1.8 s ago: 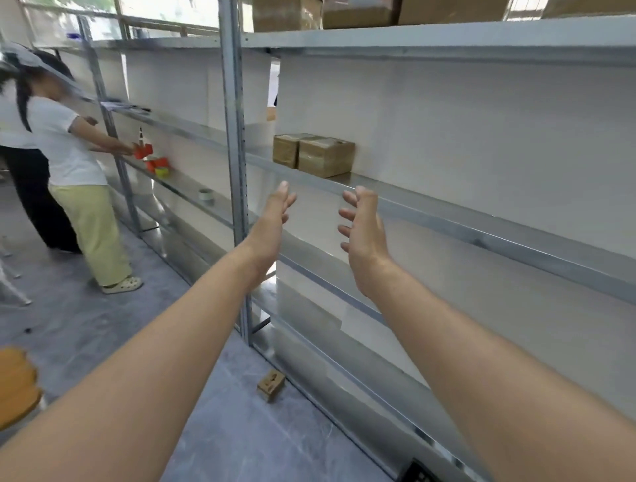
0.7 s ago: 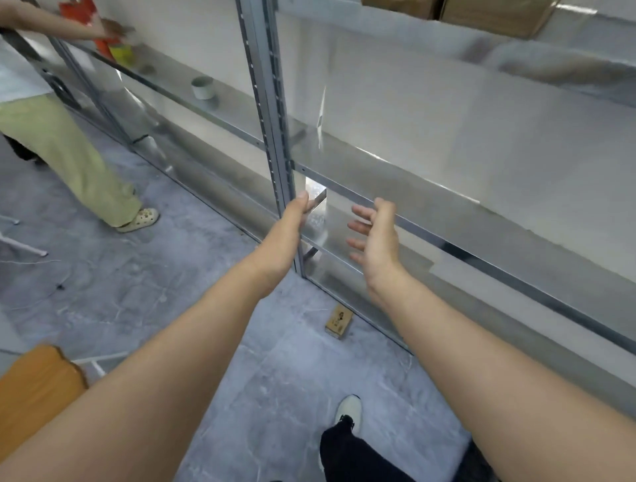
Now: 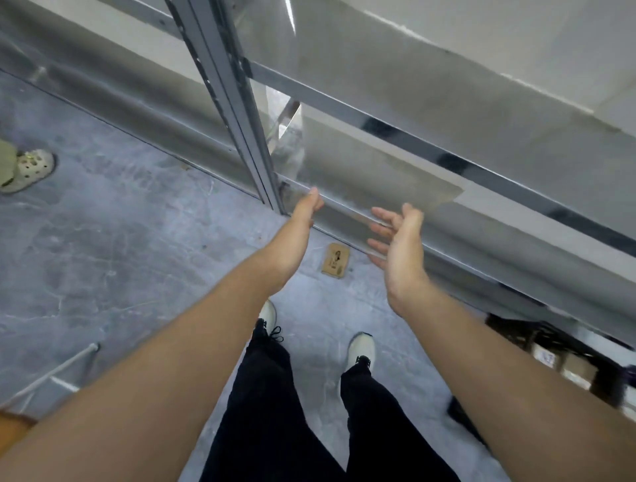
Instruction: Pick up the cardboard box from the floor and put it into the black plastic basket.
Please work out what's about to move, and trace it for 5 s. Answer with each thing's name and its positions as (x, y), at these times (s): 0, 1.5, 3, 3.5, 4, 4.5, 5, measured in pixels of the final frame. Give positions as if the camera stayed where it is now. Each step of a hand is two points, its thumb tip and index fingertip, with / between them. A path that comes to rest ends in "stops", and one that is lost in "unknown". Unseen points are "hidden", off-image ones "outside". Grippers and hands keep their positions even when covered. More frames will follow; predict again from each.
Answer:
small cardboard box with white shipping label: (336, 260) (336, 260) (324, 259) (317, 250) (362, 248) outside hidden
left hand: (314, 187)/(325, 196) (319, 252)/(321, 260) (303, 231)/(317, 246) (287, 215)/(308, 235) (324, 209)/(361, 235) unknown
right hand: (407, 203)/(368, 209) (348, 258)/(339, 261) (347, 246)/(331, 254) (345, 245)/(324, 248) (423, 257)/(387, 263) unknown

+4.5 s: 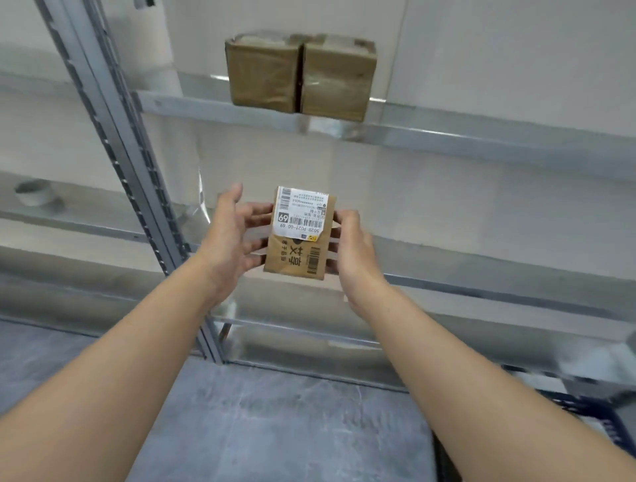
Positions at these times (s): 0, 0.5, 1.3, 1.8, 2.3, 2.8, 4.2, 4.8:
small cardboard box with white shipping label: (299, 233) (319, 35) hidden hidden outside outside (622, 390) (541, 452)
left hand: (239, 186)/(282, 211) outside unknown
right hand: (340, 210)/(308, 224) outside/(353, 14) unknown

